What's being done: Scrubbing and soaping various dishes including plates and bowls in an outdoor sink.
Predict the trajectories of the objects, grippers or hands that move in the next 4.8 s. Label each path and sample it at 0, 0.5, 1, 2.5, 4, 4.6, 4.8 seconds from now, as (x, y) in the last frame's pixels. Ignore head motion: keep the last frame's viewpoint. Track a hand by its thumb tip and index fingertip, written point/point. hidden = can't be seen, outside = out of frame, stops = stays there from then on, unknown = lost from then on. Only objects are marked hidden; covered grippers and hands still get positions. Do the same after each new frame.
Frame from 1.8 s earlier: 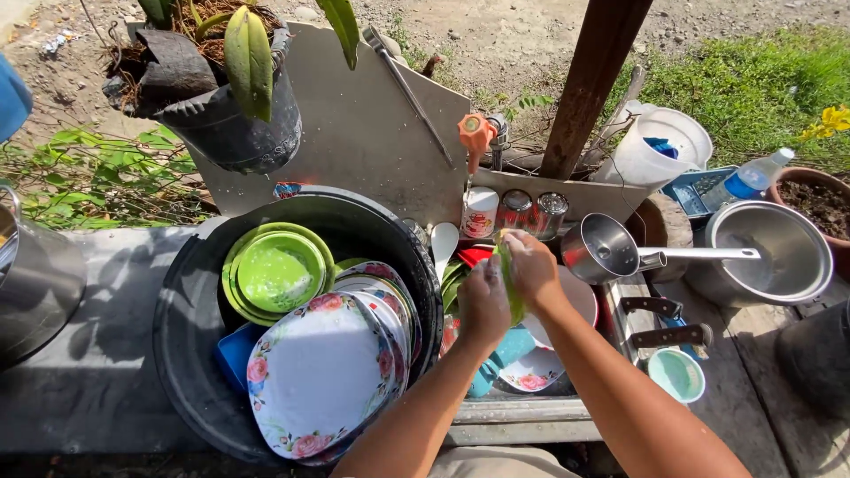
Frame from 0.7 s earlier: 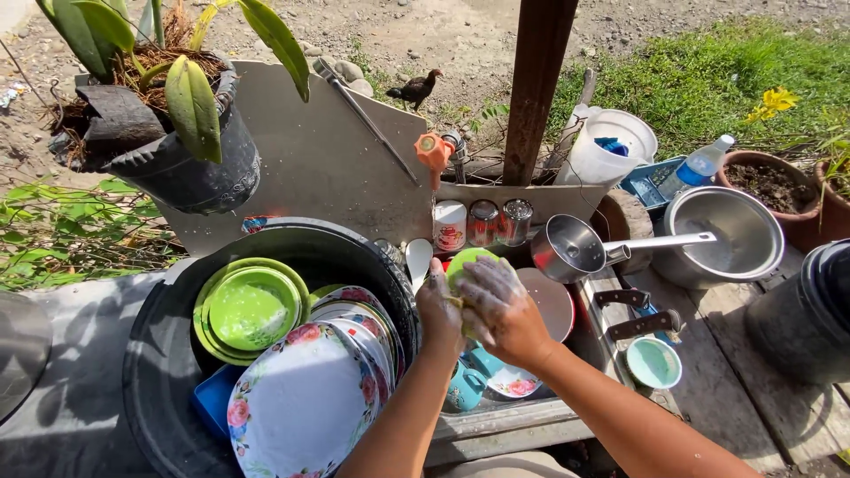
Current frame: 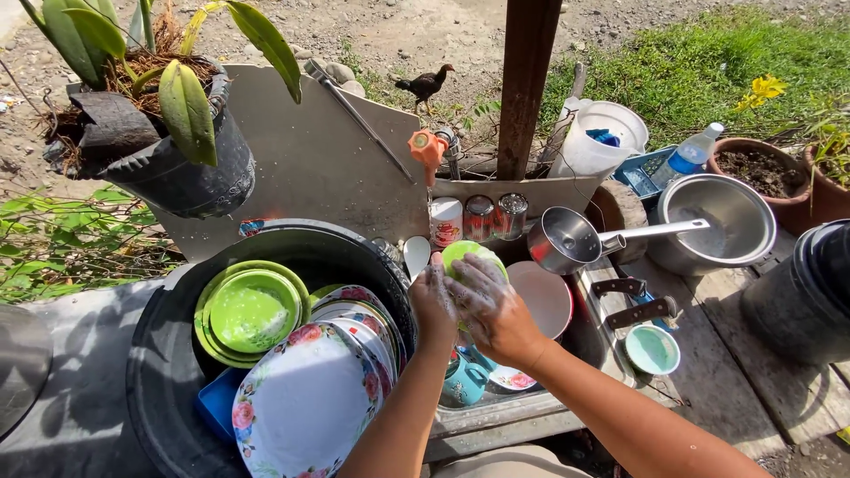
small green bowl: (471, 270) (482, 267) (467, 275) (479, 287) (452, 281) (468, 269) (484, 278)
yellow sponge: hidden hidden (469, 253) (490, 274) hidden (514, 279) hidden
left hand: (434, 262)/(453, 271) (427, 254)/(453, 263) (451, 269)/(472, 262) (447, 274)/(451, 256) (421, 268)/(427, 253) (441, 270)/(425, 253) (504, 303)/(465, 250)
right hand: (459, 304)/(445, 276) (528, 253)/(511, 252) (465, 270)/(478, 237) (482, 287)/(479, 266) (458, 308)/(453, 294) (513, 238)/(493, 237) (501, 246)/(483, 247)

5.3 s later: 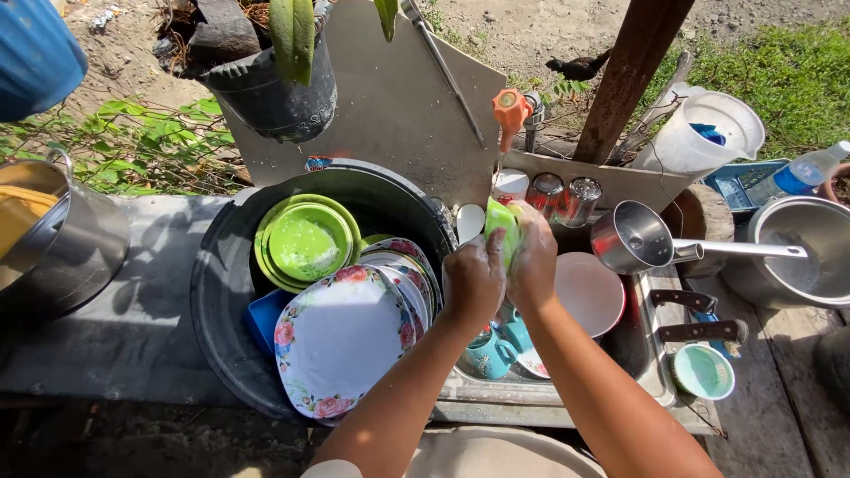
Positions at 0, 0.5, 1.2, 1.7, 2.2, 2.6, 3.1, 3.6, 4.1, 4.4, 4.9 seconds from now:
small green bowl: (501, 235) (459, 246) (406, 260) (295, 240) (299, 245) stops
yellow sponge: hidden hidden (458, 262) (541, 291) (720, 347) (691, 347) (691, 352) (561, 282) (545, 230) (543, 246) (514, 258)
red bowl with white interior: (584, 295) (584, 295) (584, 295) (584, 295) (584, 295) (583, 277) (603, 286) (567, 305) (498, 206) (502, 200) (498, 219)
left hand: (499, 233)/(496, 249) (433, 229)/(452, 252) (424, 299)/(432, 290) (327, 265)/(319, 241) (554, 327)/(549, 307) (608, 328)/(598, 310) (593, 289)/(592, 283) (554, 302)/(565, 280) (476, 202)/(472, 187) (474, 190)/(464, 183) (479, 210)/(472, 188)
right hand: (522, 220)/(513, 212) (450, 239)/(444, 227) (431, 269)/(427, 255) (528, 292)/(521, 286) (711, 344)/(719, 338) (697, 354)/(712, 341) (694, 359)/(703, 345) (556, 254)/(557, 231) (545, 228)/(539, 219) (543, 243)/(543, 225) (521, 240)/(513, 226)

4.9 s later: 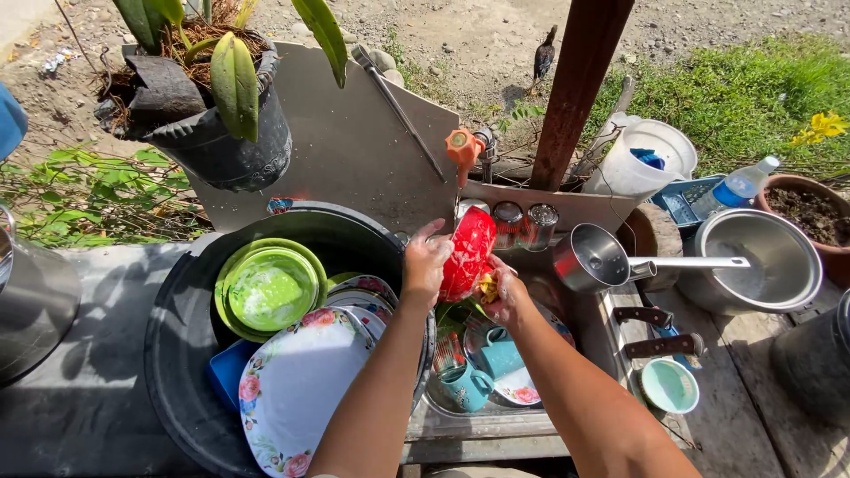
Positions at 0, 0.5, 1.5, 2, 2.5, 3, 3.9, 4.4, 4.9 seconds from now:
yellow sponge: (487, 285) (502, 295) (529, 277) (525, 249) (522, 226) (503, 286) (580, 272) (500, 279) (547, 257)
red bowl with white interior: (467, 254) (473, 239) (473, 258) (486, 274) (523, 300) (536, 297) (512, 257) (501, 272) (501, 284)
left hand: (448, 244)/(440, 221) (488, 293)/(491, 285) (519, 296)/(515, 276) (491, 309)/(496, 290) (509, 344)/(521, 314) (541, 334)/(523, 329) (426, 242)/(458, 229) (424, 255)/(458, 243) (420, 257)/(459, 248)
right hand: (494, 267)/(485, 254) (498, 270)/(491, 276) (516, 272)/(519, 251) (479, 286)/(467, 274) (541, 224)/(521, 226) (491, 290)/(503, 282) (571, 281)/(576, 256) (511, 292)/(503, 245) (550, 265)/(556, 221)

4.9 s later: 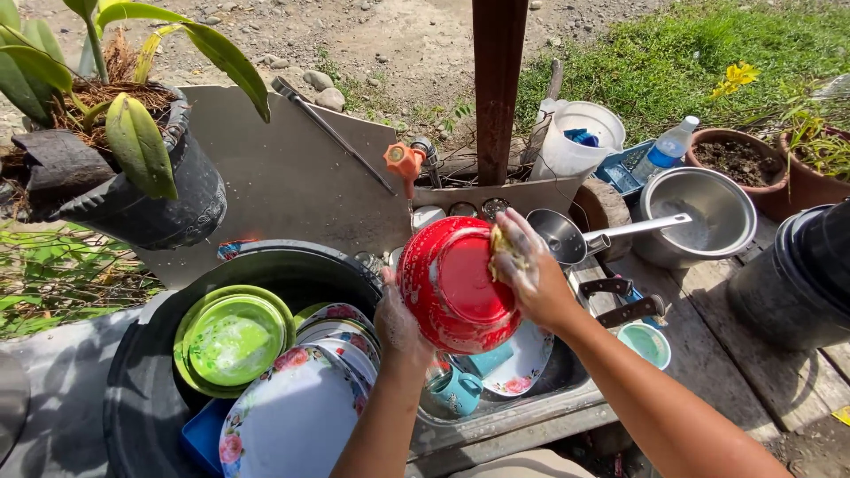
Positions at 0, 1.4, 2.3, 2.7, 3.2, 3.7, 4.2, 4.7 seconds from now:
yellow sponge: (502, 250) (503, 324) hidden hidden hidden hidden hidden hidden
red bowl with white interior: (461, 284) (482, 322) (379, 338) (354, 342) (364, 321) (369, 317) (365, 319) (358, 338)
left hand: (381, 272)/(419, 256) (427, 319)/(413, 292) (311, 345)/(323, 323) (304, 350)/(314, 329) (340, 360)/(329, 335) (343, 357)/(334, 339) (313, 340)/(326, 334) (298, 346)/(311, 339)
right hand: (505, 257)/(504, 214) (514, 322)/(501, 306) (395, 423)/(374, 410) (384, 422)/(369, 413) (358, 409)/(339, 382) (368, 410)/(349, 385) (374, 404)/(364, 393) (404, 389)/(384, 380)

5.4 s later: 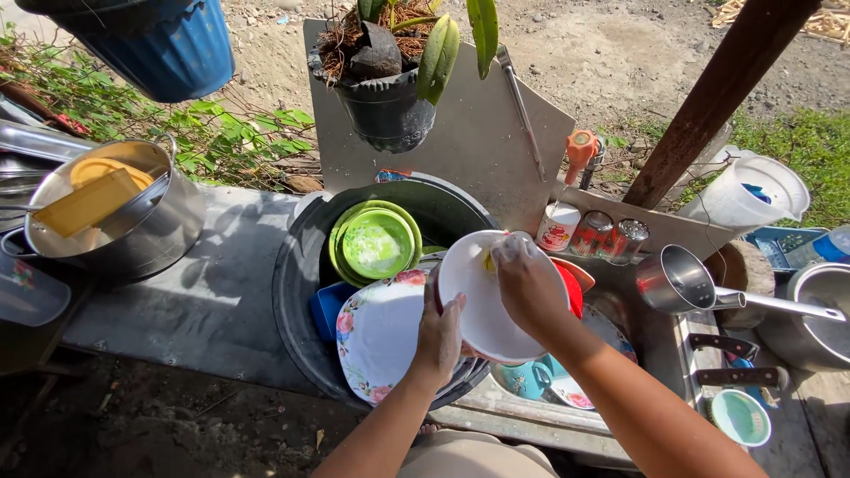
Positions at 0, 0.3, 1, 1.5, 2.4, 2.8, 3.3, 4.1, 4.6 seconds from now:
yellow sponge: (491, 260) (494, 291) (493, 318) (483, 272) (465, 317) (457, 338) (486, 301) (541, 229) (513, 258)
red bowl with white interior: (502, 296) (468, 295) (468, 303) (506, 309) (491, 300) (486, 308) (495, 299) (499, 279) (495, 282)
left hand: (458, 292)/(448, 263) (420, 280)/(417, 258) (426, 283)/(425, 259) (461, 296)/(449, 267) (444, 279)/(439, 255) (445, 290)/(436, 264) (480, 321)/(461, 272) (500, 326)/(502, 311) (498, 314)/(505, 304)
right hand: (493, 275)/(490, 249) (494, 307)/(487, 296) (481, 321)/(479, 312) (477, 285)/(480, 268) (457, 317)/(447, 295) (449, 328)/(448, 312) (536, 349)/(522, 335) (535, 226)/(522, 213) (522, 232)/(496, 227)

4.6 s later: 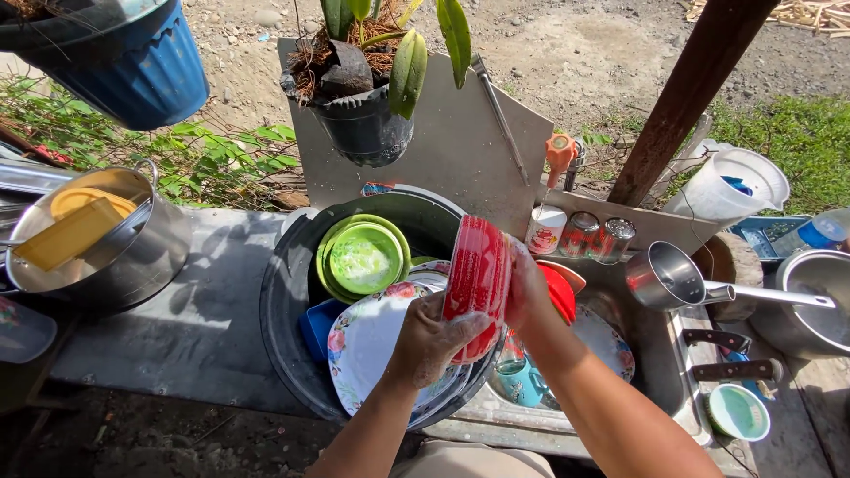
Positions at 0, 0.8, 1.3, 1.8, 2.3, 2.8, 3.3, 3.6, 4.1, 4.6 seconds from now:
yellow sponge: (493, 263) (450, 313) (541, 240) (461, 288) (457, 281) (499, 283) (544, 254) (504, 235) (455, 236) (453, 241)
red bowl with white interior: (478, 288) (415, 270) (446, 258) (449, 301) (470, 315) (419, 300) (477, 243) (454, 232) (434, 224) (425, 223)
stack of green bowls: (363, 260) (363, 260) (363, 260) (363, 260) (363, 260) (363, 260) (369, 248) (370, 247) (370, 240) (367, 237)
left hand: (480, 320)/(488, 309) (402, 265)/(405, 251) (374, 261)/(404, 244) (406, 297)/(404, 279) (426, 310)/(415, 286) (374, 310)/(379, 298) (362, 260)/(336, 263) (358, 259)/(355, 251) (355, 259)/(345, 248) (350, 262)/(342, 247)
right hand: (504, 236)/(478, 233) (436, 333)/(433, 297) (523, 234)/(511, 235) (473, 321)/(467, 289) (461, 302)/(458, 282) (471, 290)/(486, 286) (513, 258)/(523, 251) (491, 233)/(504, 223) (450, 231)/(462, 212) (436, 232)/(451, 214)

